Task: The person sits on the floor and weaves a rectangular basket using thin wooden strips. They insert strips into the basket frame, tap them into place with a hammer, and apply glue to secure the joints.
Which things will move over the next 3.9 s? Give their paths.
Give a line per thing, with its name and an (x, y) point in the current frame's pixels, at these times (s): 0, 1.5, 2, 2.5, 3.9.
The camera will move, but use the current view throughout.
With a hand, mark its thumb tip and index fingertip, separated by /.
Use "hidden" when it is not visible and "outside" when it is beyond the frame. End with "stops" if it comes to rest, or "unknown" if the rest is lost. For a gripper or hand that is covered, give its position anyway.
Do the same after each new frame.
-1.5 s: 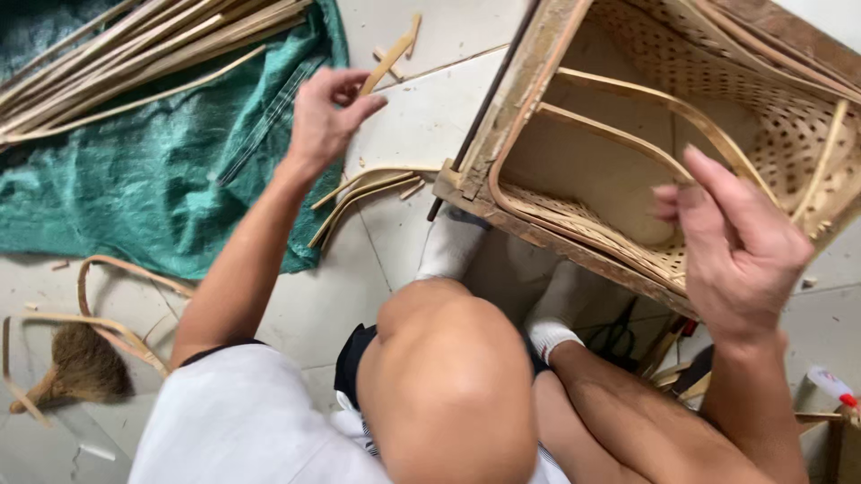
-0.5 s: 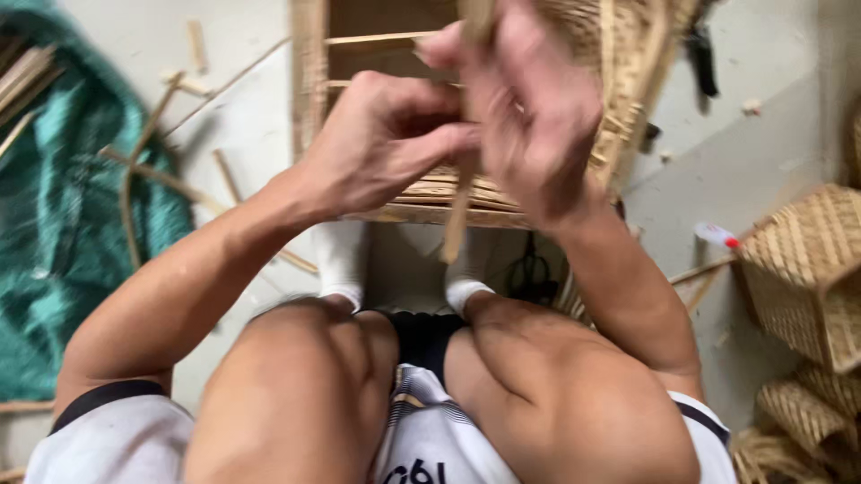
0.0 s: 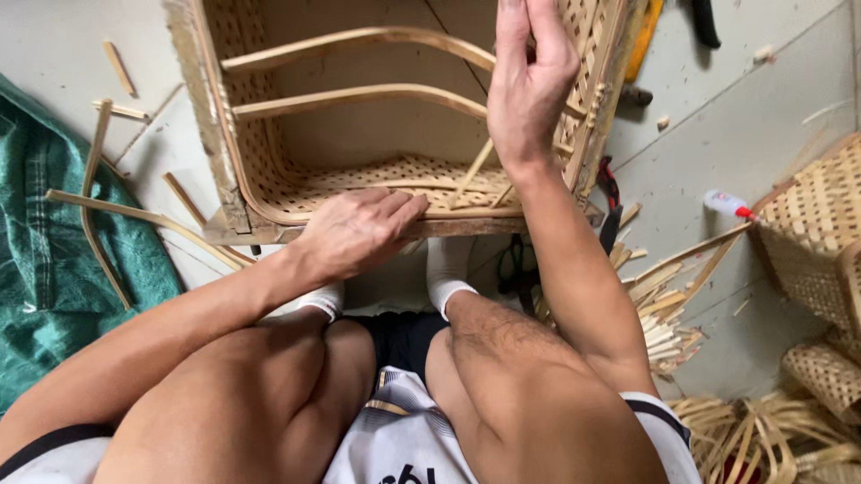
woven basket in wooden frame: (404, 87) hidden hidden (369, 66) (414, 92)
thin bamboo strip: (495, 114) (491, 49) (461, 57) (482, 36) (482, 36)
thin bamboo strip: (145, 216) (145, 216) (145, 216) (145, 216) (451, 112)
right hand: (512, 1)/outside outside outside (491, 29)/outside (440, 5)/(425, 8)

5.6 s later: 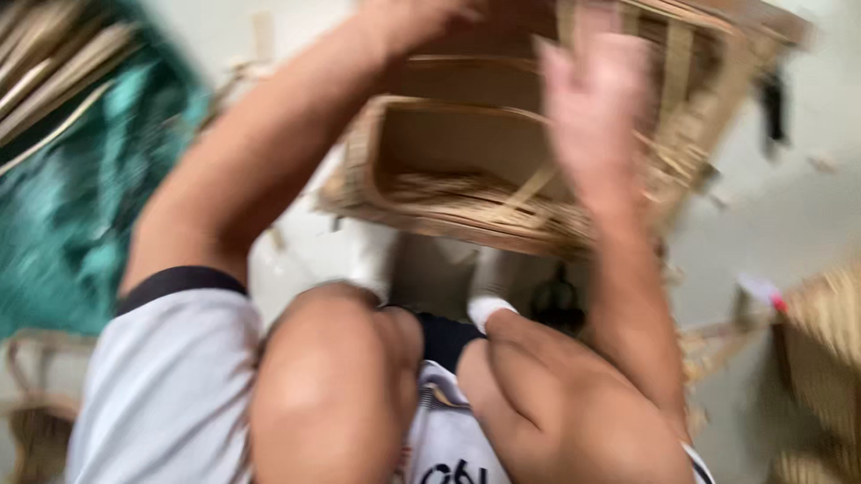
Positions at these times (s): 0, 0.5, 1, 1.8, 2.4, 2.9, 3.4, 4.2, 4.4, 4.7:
woven basket in wooden frame: (525, 121) (525, 121) (525, 121) (537, 112) (526, 103) (526, 103) (526, 103) (465, 114) (465, 103) (467, 100)
thin bamboo strip: hidden (212, 168) (524, 180) (538, 146) (524, 104) (525, 111) (542, 137) (521, 113) stops
right hand: (564, 52)/(584, 7) (575, 97)/(568, 53) (590, 39)/(566, 17) (570, 46)/(560, 24) (523, 46)/outside (532, 35)/(527, 6) (573, 83)/(580, 59) (575, 310)/(589, 303) (555, 318)/(577, 310) (589, 318)/(596, 312)

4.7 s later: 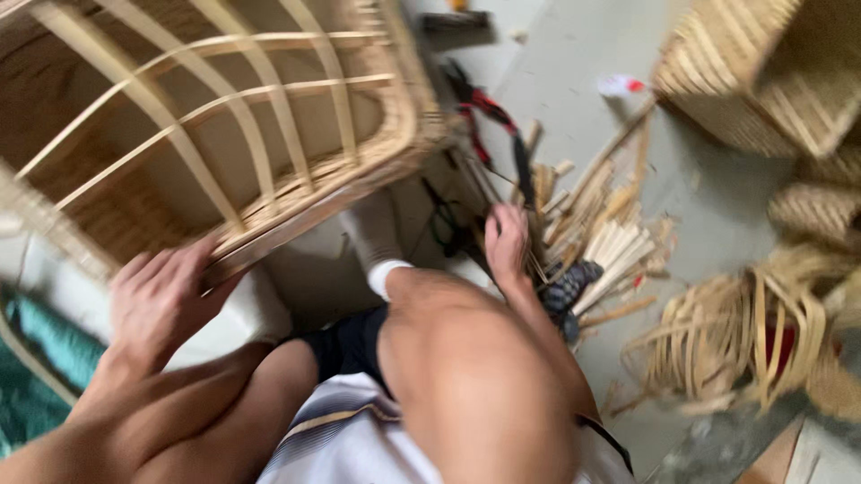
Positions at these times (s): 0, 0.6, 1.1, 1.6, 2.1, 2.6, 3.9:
woven basket in wooden frame: (209, 108) (191, 92) (273, 73) (288, 64) (291, 53) (268, 72) (288, 49)
ball-peen hammer: hidden hidden hidden (354, 161) (269, 171) outside (38, 166)
left hand: (237, 266)/(214, 238) (215, 266)/(187, 227) (227, 278)/(188, 239) (211, 271)/(173, 239) (201, 267)/(165, 237) outside (80, 249)/(102, 221)
right hand: (495, 217)/(497, 207) (467, 242)/(472, 232) (308, 360)/(287, 327) (323, 134)/(338, 170) (208, 167)/(255, 193) outside (19, 190)/outside

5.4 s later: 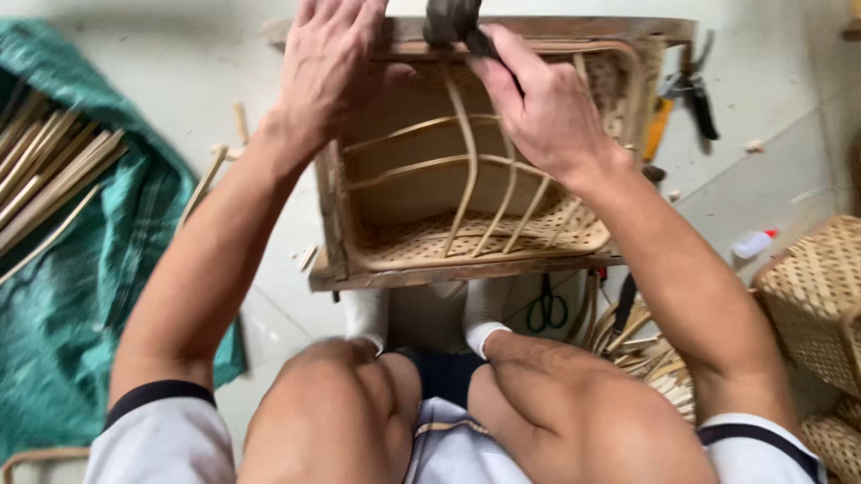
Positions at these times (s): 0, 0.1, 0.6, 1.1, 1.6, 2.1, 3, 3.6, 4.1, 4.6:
woven basket in wooden frame: (478, 155) (466, 156) (460, 159) (466, 149) (450, 163) (459, 153) (478, 152) (464, 151) (452, 156) (435, 148)
ball-peen hammer: (498, 67) (543, 52) (612, 85) (510, 72) (661, 109) (586, 81) (445, 78) (356, 86) (672, 161) (640, 211)
left hand: (391, 68)/outside (394, 41)/outside (388, 21)/outside (380, 15)/outside (398, 11)/outside (388, 14)/outside (320, 106)/(230, 34) (336, 103)/(215, 46) (369, 280)/(381, 246) (359, 275)/(392, 258)
right hand: (496, 70)/(483, 44) (532, 48)/(520, 30) (596, 64)/(590, 28) (496, 72)/(487, 36) (650, 90)/(659, 48) (568, 80)/(574, 45) (425, 77)/(414, 37) (333, 99)/(320, 53) (654, 136)/(650, 102) (645, 188)/(642, 163)

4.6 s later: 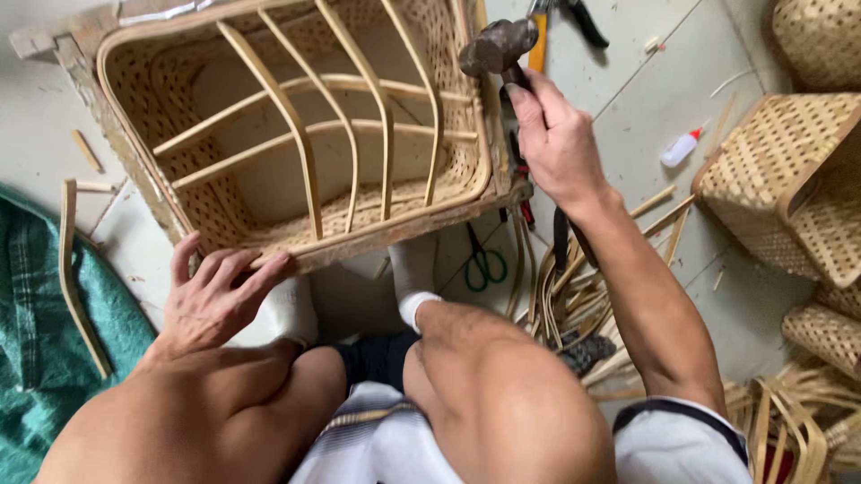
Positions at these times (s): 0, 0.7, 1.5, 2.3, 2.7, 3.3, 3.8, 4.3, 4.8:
woven basket in wooden frame: (303, 121) (303, 116) (308, 128) (300, 98) (295, 104) (276, 109) (287, 115) (271, 110) (323, 110)
ball-peen hammer: (535, 128) (561, 161) (489, 259) (275, 273) (199, 190) (523, 101) outside (117, 110) (584, 159)
left hand: (266, 275)/(285, 249) (272, 271)/(266, 238) (264, 270)/(290, 246) (113, 232)/(162, 203) (152, 225)/(169, 212) (138, 166)/(133, 147) (149, 167)/(156, 158) (125, 203)/(120, 178) outside
right hand: (529, 100)/(524, 72) (540, 148)/(538, 121) (468, 255)/(467, 219) (251, 298)/(218, 255) (156, 212)/(140, 161) (521, 76)/(513, 58) outside (80, 106)/(65, 70) (550, 130)/(552, 111)

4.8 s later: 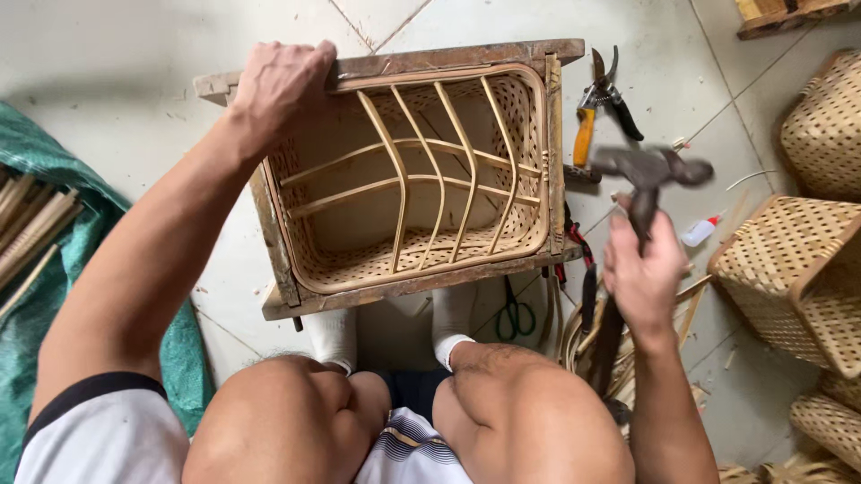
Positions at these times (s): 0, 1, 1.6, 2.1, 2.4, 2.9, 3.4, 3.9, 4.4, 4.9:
woven basket in wooden frame: (410, 177) (410, 101) (392, 79) (401, 88) (401, 97) (407, 108) (407, 108) (406, 121) (404, 112) (393, 125)
ball-peen hammer: (635, 242) (425, 141) (355, 125) (352, 136) (364, 128) (351, 106) (455, 261) (564, 265) (568, 256) (552, 294)
left hand: (301, 67)/(309, 57) (335, 185)/(271, 140) (312, 168)/(257, 106) (319, 167)/(265, 107) (321, 167)/(265, 110) (314, 210)/(295, 163) (299, 214)/(280, 182) (382, 276)/(409, 252) (383, 274)/(398, 241) (311, 242)/(288, 198)
right hand: (609, 217)/(609, 203) (423, 75)/(384, 98) (344, 54)/(325, 84) (327, 69)/(314, 100) (328, 55)/(326, 84) (298, 74)/(308, 81) (437, 263)/(433, 233) (552, 248)/(553, 226) (553, 236)/(553, 211) (531, 280)/(528, 260)

